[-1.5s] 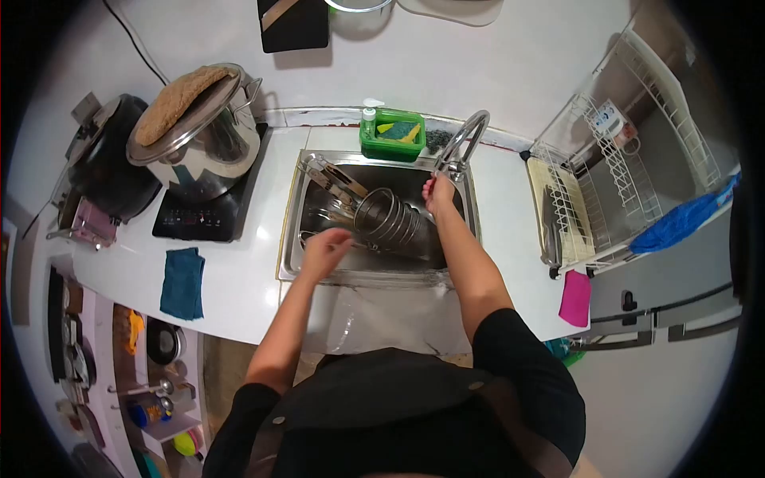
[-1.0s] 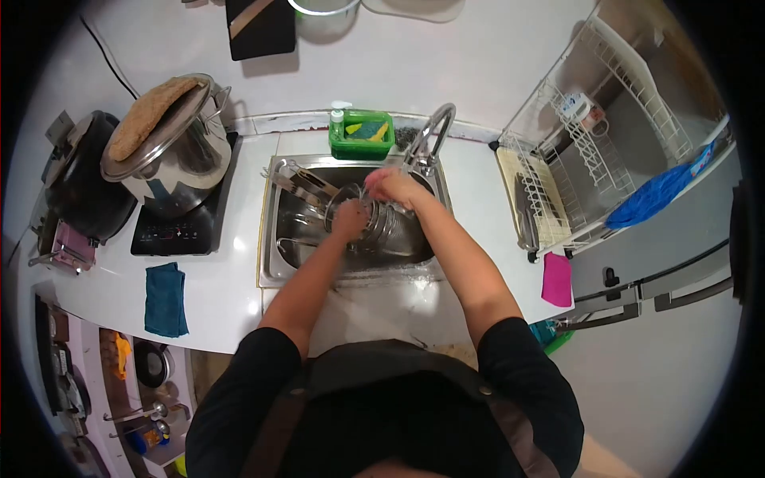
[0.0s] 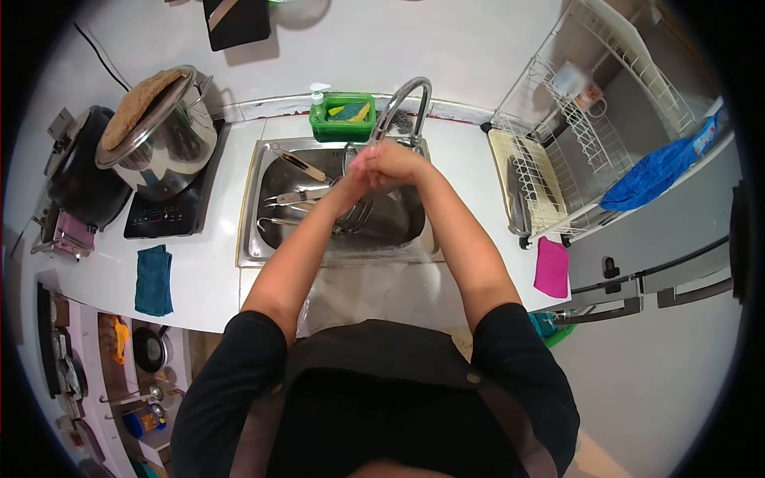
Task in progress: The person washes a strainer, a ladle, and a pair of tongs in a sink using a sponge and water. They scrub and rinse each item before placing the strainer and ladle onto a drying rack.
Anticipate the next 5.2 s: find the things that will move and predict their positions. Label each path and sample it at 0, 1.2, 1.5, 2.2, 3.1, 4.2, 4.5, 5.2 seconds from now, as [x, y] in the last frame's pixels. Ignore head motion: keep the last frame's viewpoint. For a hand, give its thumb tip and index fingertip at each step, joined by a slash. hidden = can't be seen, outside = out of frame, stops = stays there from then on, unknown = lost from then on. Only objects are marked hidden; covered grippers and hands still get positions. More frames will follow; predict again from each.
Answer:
mesh noodle strainer with dark handle: [361, 167] [358, 186] [357, 189] [333, 215] [325, 203] [316, 194] [302, 172] [313, 198]
yellow and green sponge: [353, 112] [353, 112] [353, 112] [353, 112] [337, 114] [339, 161] [325, 171] [318, 182]
left hand: [384, 171]/[387, 160] [331, 177]/[334, 164] [328, 195]/[329, 181] [284, 174]/[289, 184] [264, 169]/[279, 186] [273, 133]/[284, 142] [242, 139]/[254, 147] [279, 135]/[280, 149]
right hand: [362, 165]/[355, 166] [401, 151]/[393, 137] [385, 171]/[384, 159] [339, 163]/[331, 161] [333, 106]/[337, 100] [335, 169]/[342, 162] [325, 186]/[330, 174] [341, 176]/[331, 170]

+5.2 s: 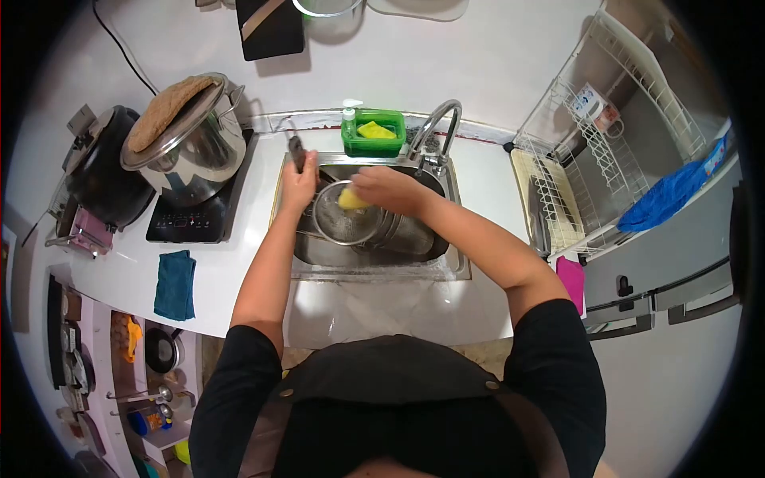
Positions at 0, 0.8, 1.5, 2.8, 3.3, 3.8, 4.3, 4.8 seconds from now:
mesh noodle strainer with dark handle: [347, 214] [369, 181] [343, 190] [377, 197] [402, 197] [370, 201] [391, 194] [389, 196]
yellow and green sponge: [351, 198] [315, 160] [315, 175] [388, 197] [361, 197] [362, 204] [363, 211] hidden
left hand: [313, 150]/[313, 164] [296, 158]/[319, 139] [299, 141]/[303, 151] [347, 195]/[352, 181] [359, 206]/[360, 184] [332, 187]/[338, 178] [327, 191]/[339, 187] [330, 189]/[336, 177]
right hand: [374, 193]/[364, 187] [304, 162]/[314, 144] [314, 184]/[315, 164] [393, 184]/[391, 173] [368, 173]/[365, 166] [380, 183]/[383, 170] [359, 220]/[358, 206] [402, 193]/[400, 176]

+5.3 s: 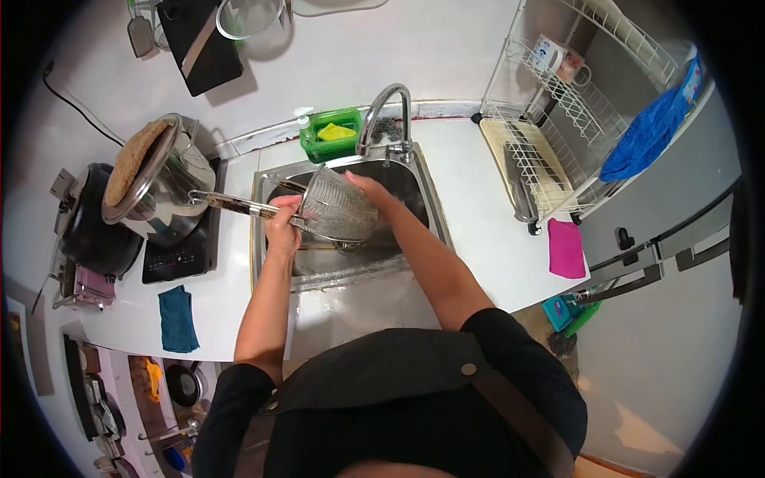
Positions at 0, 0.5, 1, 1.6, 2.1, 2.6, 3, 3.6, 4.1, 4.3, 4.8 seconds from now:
mesh noodle strainer with dark handle: [337, 207] [325, 200] [430, 175] [438, 161] stops
mesh noodle strainer with black and tan handle: [341, 214] [341, 214] [341, 214] [334, 213] [336, 236] [327, 241] [323, 241] [328, 240] [335, 226] [323, 208] [320, 204]
yellow and green sponge: hidden hidden [476, 172] [435, 164] [375, 175] [322, 187] [303, 182] [331, 212] [327, 199] [353, 209] [309, 231]
left hand: [295, 204]/[298, 200] [338, 236]/[347, 236] [444, 226]/[459, 212] [334, 209]/[328, 219] [323, 229]/[324, 226] [305, 161]/[308, 161] [278, 140]/[297, 155] [272, 143]/[289, 160] [311, 170]/[308, 183] [286, 181]/[289, 190] [268, 161]/[276, 179]
right hand: [347, 174]/[335, 178] [373, 190]/[373, 195] [468, 170]/[474, 166] [414, 157]/[428, 147] [319, 210]/[331, 210] [314, 202]/[314, 176] [286, 194]/[293, 174] [327, 227]/[322, 207] [328, 194]/[332, 190] [348, 206]/[362, 209] [316, 230]/[322, 225]

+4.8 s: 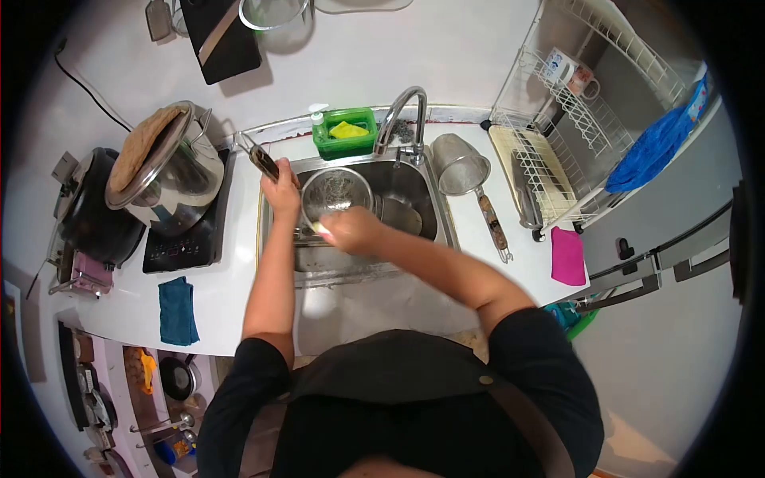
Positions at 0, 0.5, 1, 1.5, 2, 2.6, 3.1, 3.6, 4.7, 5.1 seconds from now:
mesh noodle strainer with black and tan handle: [337, 200] [346, 202] [356, 197] [356, 192] [347, 198] [335, 187] [360, 164] [347, 163] [341, 196] [332, 221]
yellow and green sponge: [320, 227] [344, 214] [339, 197] [336, 182] [332, 194] [328, 209] [323, 175] [322, 176] [357, 228] [356, 203]
left hand: [284, 154]/[291, 173] [318, 153]/[317, 164] [304, 177]/[310, 191] [305, 186]/[313, 200] [312, 170]/[308, 180] [295, 162]/[295, 170] [262, 190]/[281, 187] [266, 207]/[280, 207] [254, 182]/[267, 191] [282, 181]/[277, 189]
right hand: [328, 226]/[334, 222] [343, 207]/[342, 208] [338, 178]/[348, 176] [342, 167]/[343, 171] [348, 198]/[350, 198] [329, 206]/[327, 199] [320, 192]/[318, 183] [312, 193]/[309, 179] [348, 216]/[342, 205] [353, 175]/[342, 175]

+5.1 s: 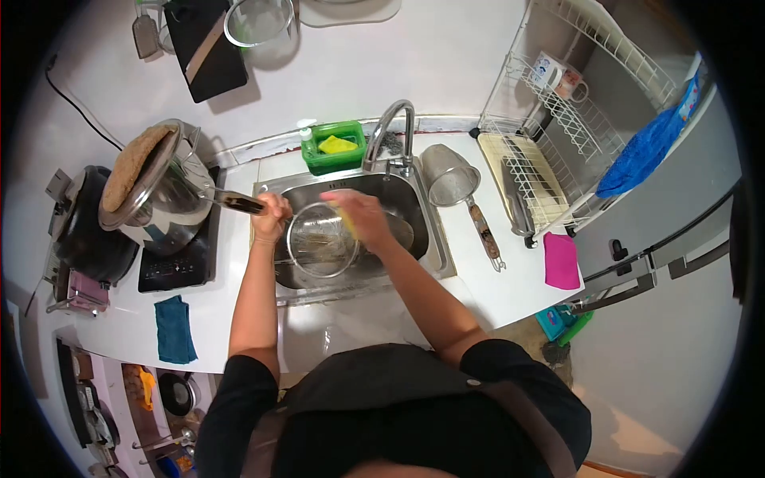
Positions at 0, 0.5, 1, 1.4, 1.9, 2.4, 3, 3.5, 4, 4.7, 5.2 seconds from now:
mesh noodle strainer with black and tan handle: [324, 238] [387, 227] [462, 197] [454, 159] [446, 152] stops
mesh noodle strainer with light wooden handle: hidden [363, 226] [363, 226] [363, 226] [363, 222] [307, 196] [325, 200] [362, 204] [343, 218] [378, 233] [348, 228]
yellow and green sponge: [347, 220] [456, 246] [498, 305] [509, 218] [507, 194] [342, 153] [327, 136] hidden hidden [280, 199] [332, 202]
left hand: [272, 201]/[268, 209] [410, 271]/[412, 259] [488, 254]/[488, 253] [449, 180]/[434, 155] [367, 218]/[352, 207] [336, 216]/[326, 223] [321, 215]/[325, 210] [356, 209]/[353, 195] [277, 196]/[263, 204] [282, 207]/[301, 178] [255, 169]/[279, 189]
right hand: [342, 193]/[331, 192] [450, 214]/[439, 221] [484, 300]/[507, 259] [500, 209]/[513, 202] [500, 178]/[511, 162] [334, 141]/[353, 127] [326, 130]/[325, 125] [341, 187]/[342, 181] [340, 210]/[355, 218] [278, 166]/[277, 176] [311, 192]/[316, 187]

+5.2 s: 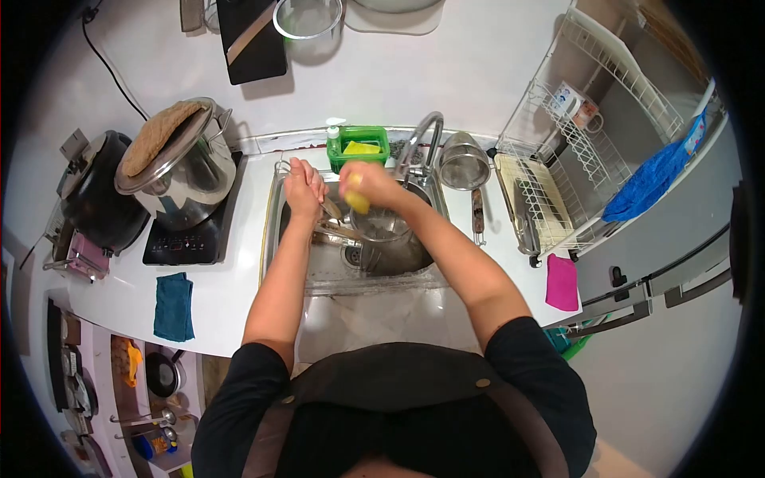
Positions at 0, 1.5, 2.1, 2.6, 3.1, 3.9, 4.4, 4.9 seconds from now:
mesh noodle strainer with light wooden handle: [382, 216] [356, 211] [356, 201] [376, 208] [372, 216] [328, 187] [358, 194] [360, 216]
yellow and green sponge: [356, 198] [351, 224] [342, 223] [345, 230] [349, 237] [374, 186] [400, 184] hidden
left hand: [288, 155]/[308, 178] [300, 179]/[305, 197] [302, 196]/[304, 217] [326, 193]/[320, 213] [338, 201]/[331, 210] [243, 186]/[253, 200] [254, 228]/[260, 231] [248, 205]/[255, 215]
right hand: [338, 185]/[342, 182] [358, 229]/[356, 217] [348, 209]/[345, 209] [348, 214]/[352, 211] [343, 221]/[342, 218] [368, 195]/[364, 181] [376, 201]/[381, 185] [343, 217]/[350, 216]

